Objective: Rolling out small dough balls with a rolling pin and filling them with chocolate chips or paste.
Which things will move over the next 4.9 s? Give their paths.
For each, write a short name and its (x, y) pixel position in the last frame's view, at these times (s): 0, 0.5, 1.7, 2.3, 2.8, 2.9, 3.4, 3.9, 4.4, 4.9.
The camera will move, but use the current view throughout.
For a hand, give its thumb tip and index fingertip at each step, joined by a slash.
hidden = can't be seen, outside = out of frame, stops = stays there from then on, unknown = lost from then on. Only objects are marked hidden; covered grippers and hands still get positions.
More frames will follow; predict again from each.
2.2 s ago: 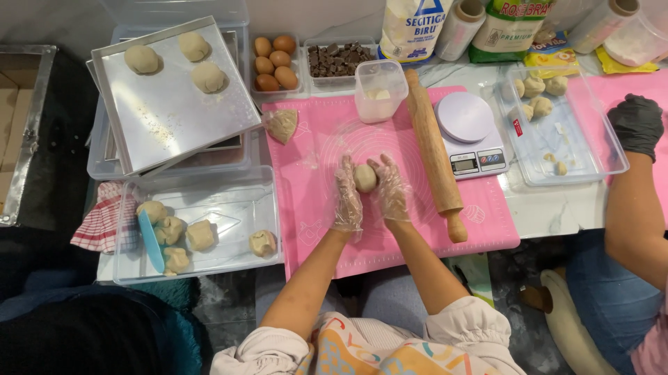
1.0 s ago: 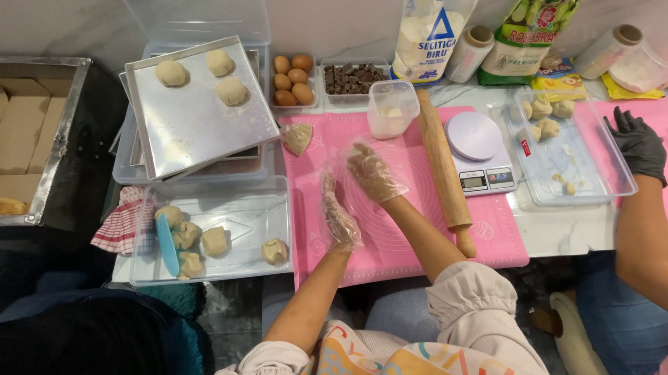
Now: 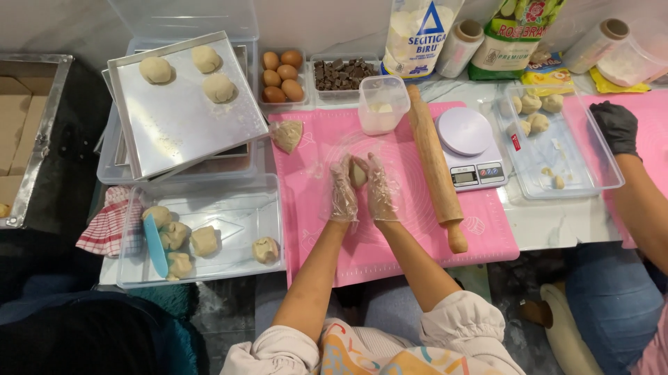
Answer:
round pale dough ball: (358, 174) (357, 177) (361, 178) (367, 182) (371, 186) (373, 186) (355, 177) (356, 182) stops
left hand: (337, 166)/(350, 154) (331, 179)/(338, 159) (343, 191)/(342, 170) (323, 193)/(324, 173) (342, 183)/(347, 163) (358, 186)/(359, 169) (347, 177)/(335, 158) (404, 203)/(380, 180) (414, 216)/(409, 211) (403, 218)/(397, 224)
right hand: (375, 167)/(373, 152) (402, 151)/(386, 142) (381, 169)/(384, 151) (354, 185)/(360, 169) (403, 156)/(398, 148) (383, 169)/(390, 152) (367, 183)/(362, 162) (389, 157)/(390, 143) (448, 151)/(399, 130) (446, 154)/(414, 125)

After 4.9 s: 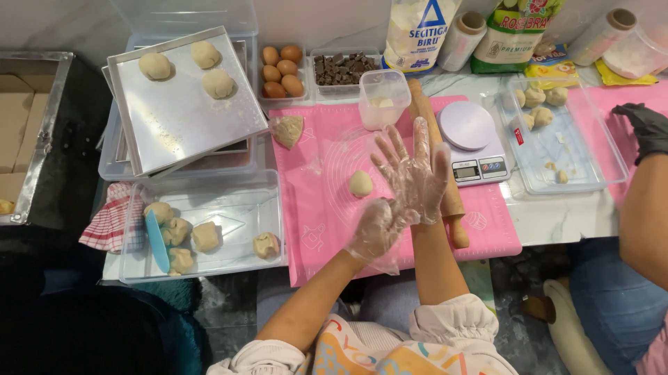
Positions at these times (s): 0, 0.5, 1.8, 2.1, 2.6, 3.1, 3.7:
left hand: (408, 216)/(401, 222) (365, 193)/(362, 191) (329, 188)/(330, 183) (330, 189)/(329, 182) (334, 186)/(332, 182) (326, 189)/(333, 186) (318, 196)/(326, 190)
right hand: (453, 151)/(420, 121) (420, 91)/(415, 94) (381, 163)/(374, 157) (368, 146)/(366, 140) (387, 87)/(391, 84) (362, 177)/(359, 168) (332, 199)/(336, 177)

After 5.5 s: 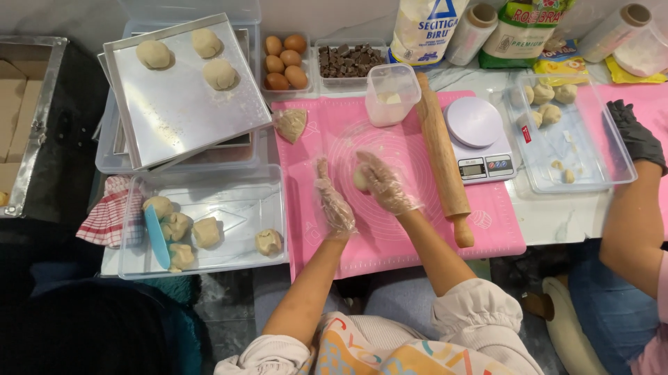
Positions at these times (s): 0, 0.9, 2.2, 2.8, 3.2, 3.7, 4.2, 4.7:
left hand: (336, 176)/(322, 167) (375, 188)/(368, 170) (323, 179)/(330, 156) (364, 182)/(363, 163) (309, 182)/(319, 158) (312, 177)/(322, 158) (321, 179)/(319, 162) (307, 186)/(322, 163)
right hand: (361, 171)/(358, 154) (386, 174)/(382, 154) (378, 168)/(371, 151) (372, 173)/(373, 156) (356, 181)/(365, 165) (342, 181)/(347, 162) (334, 180)/(339, 160) (375, 164)/(361, 148)

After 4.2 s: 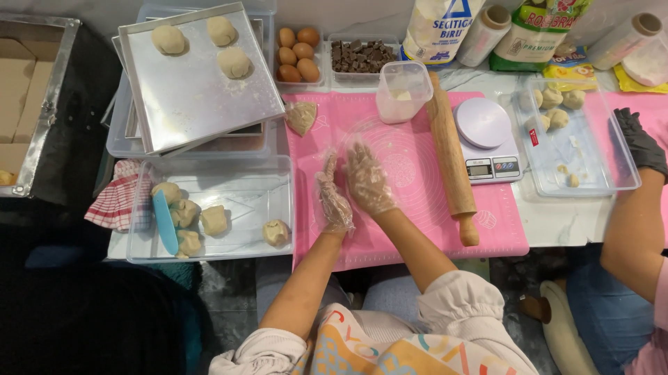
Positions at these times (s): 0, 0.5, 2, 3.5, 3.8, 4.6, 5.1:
round pale dough ball: (368, 173) (367, 172) hidden (378, 175) (375, 177) (380, 177) (383, 177)
left hand: (331, 172)/(329, 155) (317, 179)/(331, 157) (319, 175)/(329, 154) (343, 168)/(358, 152) (326, 170)/(344, 149) (358, 179)/(367, 158) (374, 176)/(369, 153)
right hand: (342, 175)/(348, 155) (384, 160)/(370, 144) (354, 186)/(358, 163) (373, 170)/(388, 146) (384, 182)/(384, 163) (390, 179)/(391, 166) (389, 177)/(386, 171)

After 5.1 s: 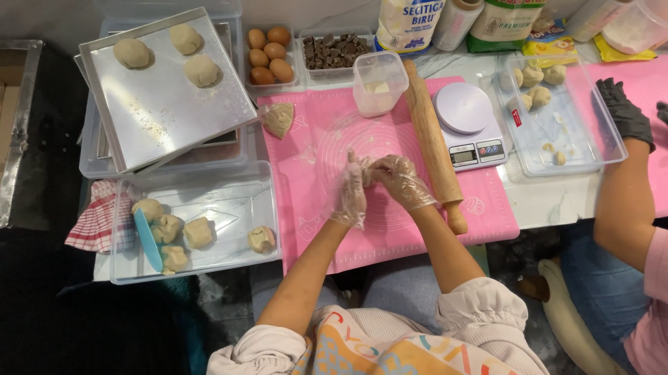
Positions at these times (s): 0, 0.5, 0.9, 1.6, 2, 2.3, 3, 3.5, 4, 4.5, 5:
round pale dough ball: (367, 172) (364, 174) (353, 171) (354, 176) (353, 179) (353, 182) (351, 180) (350, 182) (350, 178) (345, 181) (346, 180)
left hand: (358, 172)/(351, 149) (353, 174)/(351, 155) (342, 157)/(351, 153) (350, 163)/(357, 162) (346, 164)/(360, 160) (344, 162)/(365, 161) (356, 173)/(364, 167) (332, 171)/(355, 157) (339, 164)/(358, 160) (338, 162)/(353, 162) (340, 163)/(361, 155)
right hand: (374, 171)/(370, 166) (359, 182)/(363, 164) (368, 178)/(369, 167) (359, 182)/(359, 177) (356, 191)/(356, 183) (363, 188)/(361, 179) (360, 189)/(359, 180) (356, 187)/(354, 181) (348, 187)/(347, 181) stops

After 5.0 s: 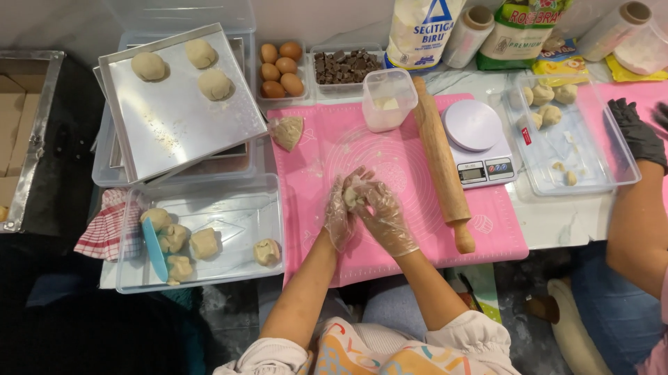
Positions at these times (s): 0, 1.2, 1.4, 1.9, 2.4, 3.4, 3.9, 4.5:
left hand: (348, 177)/(368, 170) (354, 181)/(369, 178) (341, 174)/(359, 168) (352, 179)/(362, 170) (343, 176)/(359, 169) (357, 192)/(367, 191) (345, 183)/(359, 189) (352, 182)/(366, 189)
right hand: (355, 203)/(357, 191) (366, 196)/(361, 191) (373, 195)/(372, 190) (356, 196)/(363, 187) (361, 195)/(359, 192) (363, 204)/(357, 195) (368, 202)/(364, 199) (355, 202)/(355, 198)

